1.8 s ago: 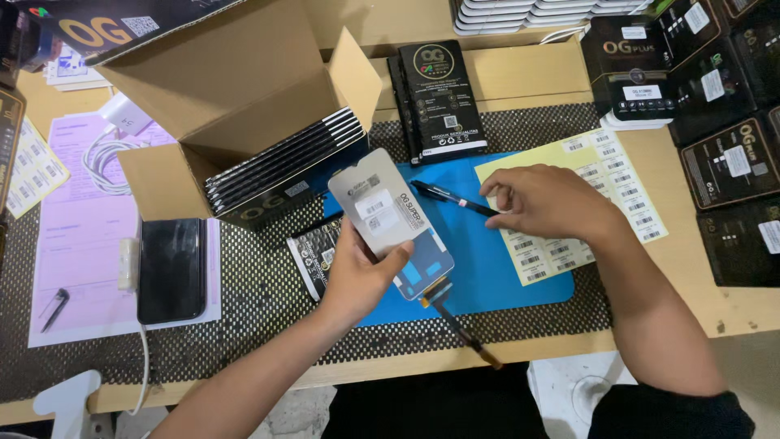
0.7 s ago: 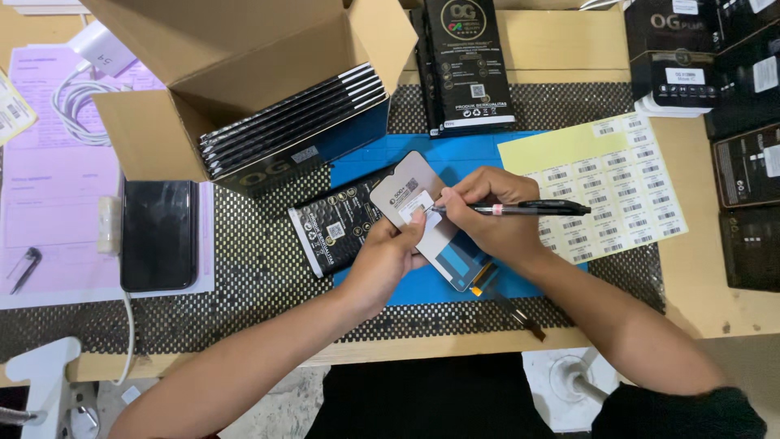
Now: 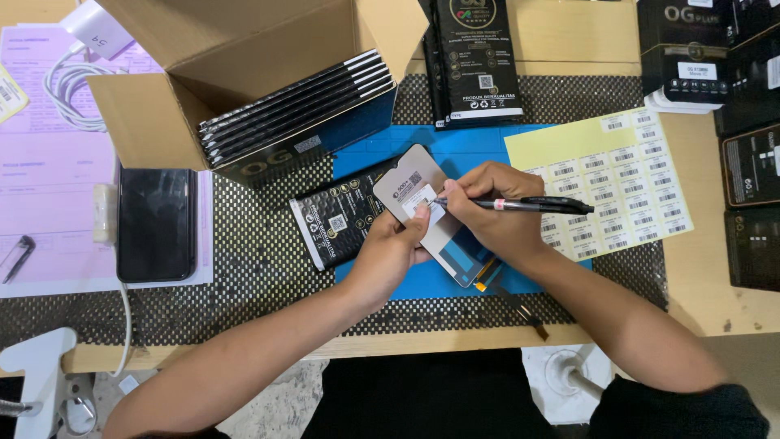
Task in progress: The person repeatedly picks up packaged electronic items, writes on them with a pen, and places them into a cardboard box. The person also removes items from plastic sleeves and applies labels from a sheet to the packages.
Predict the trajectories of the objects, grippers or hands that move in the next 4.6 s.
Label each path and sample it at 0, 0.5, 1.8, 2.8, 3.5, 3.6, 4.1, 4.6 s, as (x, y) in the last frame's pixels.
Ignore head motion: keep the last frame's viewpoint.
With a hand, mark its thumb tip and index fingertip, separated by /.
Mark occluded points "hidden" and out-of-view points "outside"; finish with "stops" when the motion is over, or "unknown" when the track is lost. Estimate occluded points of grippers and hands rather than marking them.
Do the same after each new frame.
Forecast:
black ballpoint pen: (514, 204) (514, 205) (538, 145) hidden hidden hidden (467, 161) (467, 161)
phone screen with barcode label: (435, 216) (435, 216) (438, 230) (482, 213) (486, 212) (484, 213) (511, 195) (527, 155)
black OG screen sleeve: (344, 217) (344, 217) (344, 217) (344, 217) (344, 217) (344, 217) (386, 214) (398, 212)
left hand: (426, 201)/(436, 202) (426, 202)/(435, 201) (423, 202)/(429, 187) (318, 203)/(248, 248) (253, 192)/(204, 243) (273, 220)/(221, 268) (429, 258)/(411, 176) (432, 251)/(413, 162)
right hand: (444, 178)/(462, 200) (445, 179)/(461, 201) (503, 147)/(516, 178) (514, 155)/(491, 126) (517, 155)/(491, 127) (518, 157)/(491, 129) (549, 144)/(530, 120) (585, 116)/(593, 63)

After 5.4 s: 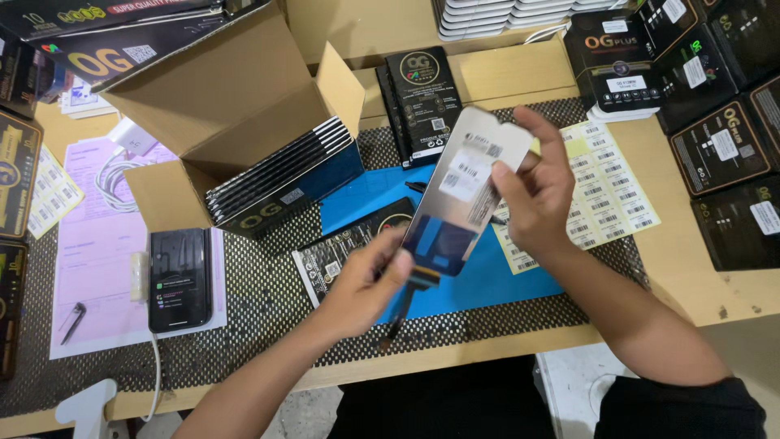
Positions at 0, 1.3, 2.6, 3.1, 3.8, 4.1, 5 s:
phone screen with barcode label: (467, 191) (425, 152) (422, 163) (442, 146) (514, 85) (507, 92) (482, 106)
left hand: (411, 256)/(434, 237) (388, 254)/(419, 249) (402, 266)/(419, 263) (406, 256)/(418, 255) (429, 283)/(426, 273) (401, 262)/(377, 239) (429, 298)/(435, 292)
right hand: (501, 171)/(522, 118) (447, 212)/(433, 228) (447, 226)/(434, 238) (452, 218)/(439, 225) (519, 134)/(503, 143) (514, 136)/(501, 147) (498, 150)/(484, 164)

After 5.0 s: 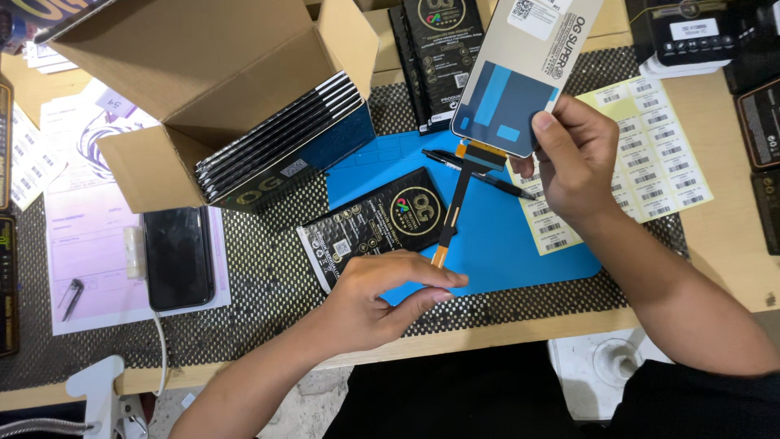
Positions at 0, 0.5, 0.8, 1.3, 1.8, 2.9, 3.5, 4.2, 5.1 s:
phone screen with barcode label: (528, 59) (498, 78) (425, 161) (416, 221) (444, 227) (518, 114) (451, 155) hidden hidden
black OG screen sleeve: (374, 228) (374, 228) (374, 228) (374, 228) (374, 228) (391, 215) (376, 206) (319, 171) (269, 113)
left hand: (453, 293)/(460, 288) (455, 299)/(456, 272) (435, 254)/(457, 292) (427, 264)/(428, 266) (455, 298)/(451, 306) (423, 236)/(393, 172) (419, 228)/(381, 159) (256, 209)/(241, 195) (231, 135)/(220, 107)
right hand: (539, 115)/(519, 131) (508, 143)/(499, 164) (461, 211)/(449, 228) (448, 236)/(444, 265) (489, 181)/(482, 115) (557, 74)/(607, 58) (470, 166)/(482, 134) (466, 144)/(473, 106) (474, 115)/(476, 91)

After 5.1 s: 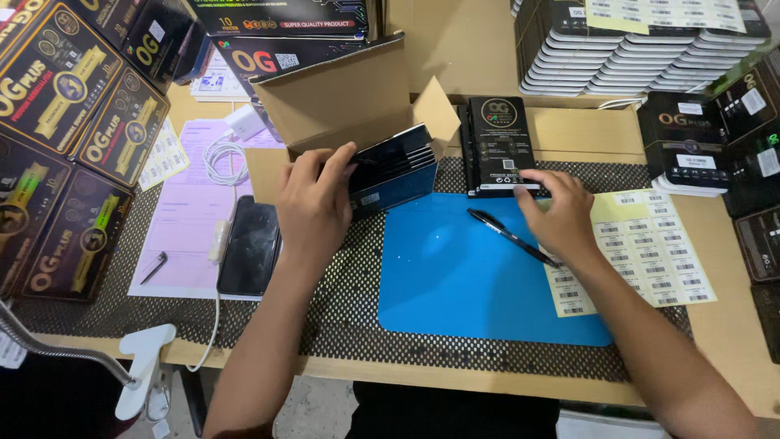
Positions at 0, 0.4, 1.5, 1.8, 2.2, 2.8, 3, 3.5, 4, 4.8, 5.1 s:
black OG screen sleeve: (503, 144) (512, 145) (459, 241) (449, 242) (454, 236) (438, 229) stops
phone screen with flex cable: hidden hidden hidden (487, 238) (551, 185) (457, 219) (457, 217) (503, 195) (498, 198) (487, 202) (496, 196)
left hand: (349, 164)/(351, 144) (349, 170)/(350, 155) (458, 260)/(457, 208) (442, 263)/(483, 232) (460, 278)/(454, 208) (433, 244)/(443, 243) (461, 271)/(452, 230) (483, 283)/(491, 295) (468, 280)/(497, 287) (483, 291)/(490, 281) (480, 285)/(487, 278)
right hand: (517, 192)/(520, 175) (524, 187)/(535, 173) (524, 289)/(510, 233) (490, 255)/(486, 245) (631, 171)/(602, 168) (477, 275)/(466, 257) (480, 276)/(467, 251) (503, 272)/(493, 270) (512, 270)/(508, 287) (496, 268)/(498, 290) (492, 269)/(492, 284)

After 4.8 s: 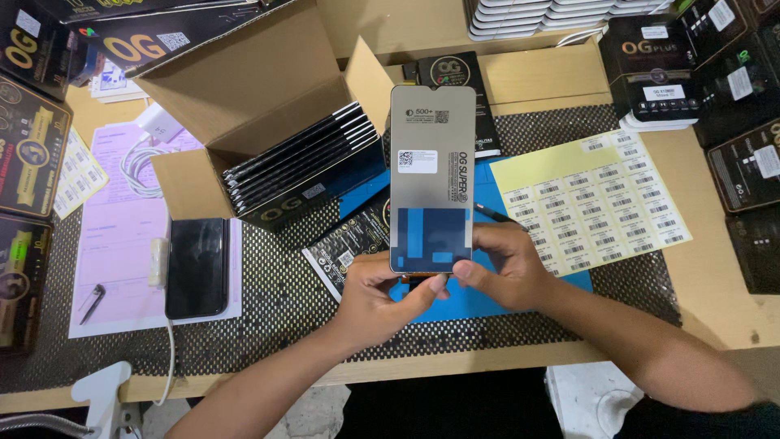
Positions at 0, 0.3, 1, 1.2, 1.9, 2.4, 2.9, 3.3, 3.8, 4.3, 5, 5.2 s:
phone screen with flex cable: (433, 180) (443, 170) (556, 87) (547, 78) (504, 105) (446, 158) (426, 215) (412, 229) (385, 201) (400, 175) (428, 181) (389, 143)
clear printed protective film: hidden hidden hidden hidden hidden hidden hidden hidden (385, 201) (400, 175) (416, 206) (407, 223)
left hand: (441, 281)/(448, 270) (439, 274)/(446, 264) (433, 269)/(447, 246) (435, 273)/(435, 244) (436, 298)/(438, 277) (434, 270)/(437, 251) (432, 259)/(444, 273) (403, 254)/(422, 259) (304, 208)/(311, 205) (349, 205)/(344, 200) (416, 241)/(408, 199) (385, 229)/(364, 187)
right hand: (451, 255)/(458, 276) (449, 254)/(452, 269) (520, 192)/(505, 177) (519, 174)/(505, 173) (489, 183)/(499, 213) (460, 239)/(458, 257) (451, 285)/(454, 290) (449, 268)/(444, 279) (475, 190)/(465, 181) (485, 176)/(483, 166) (449, 235)/(441, 231) (469, 248)/(463, 244)

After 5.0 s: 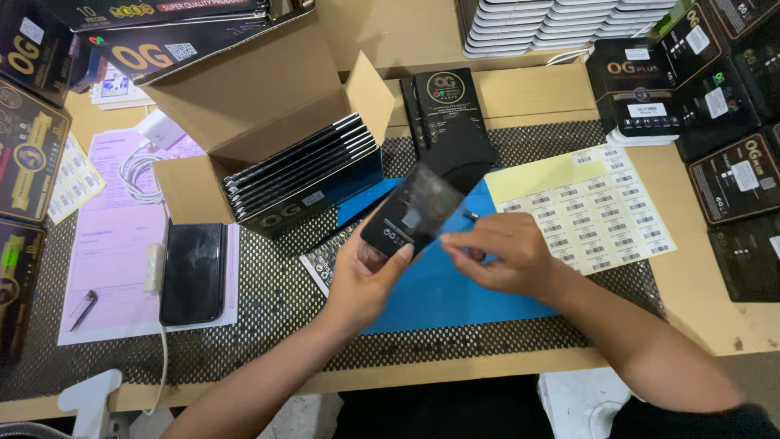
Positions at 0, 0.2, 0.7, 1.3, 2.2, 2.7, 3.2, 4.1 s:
phone screen with flex cable: (427, 189) (389, 152) (403, 155) (438, 192) (432, 206) (439, 244) (437, 245) (424, 170)
clear printed protective film: (414, 213) (406, 229) (456, 236) (442, 277) (440, 206) (441, 224) (437, 230) (449, 234)
left hand: (414, 247)/(407, 206) (384, 235)/(364, 194) (390, 255)/(359, 195) (388, 277)/(377, 220) (397, 250)/(399, 196) (376, 219)/(404, 216) (370, 214)/(398, 219) (395, 253)/(389, 223)
right hand: (446, 241)/(439, 238) (465, 254)/(460, 250) (535, 184)/(536, 185) (527, 222)/(526, 217) (516, 178)/(520, 191) (530, 187)/(529, 197) (522, 211)/(520, 218) (532, 224)/(534, 222)

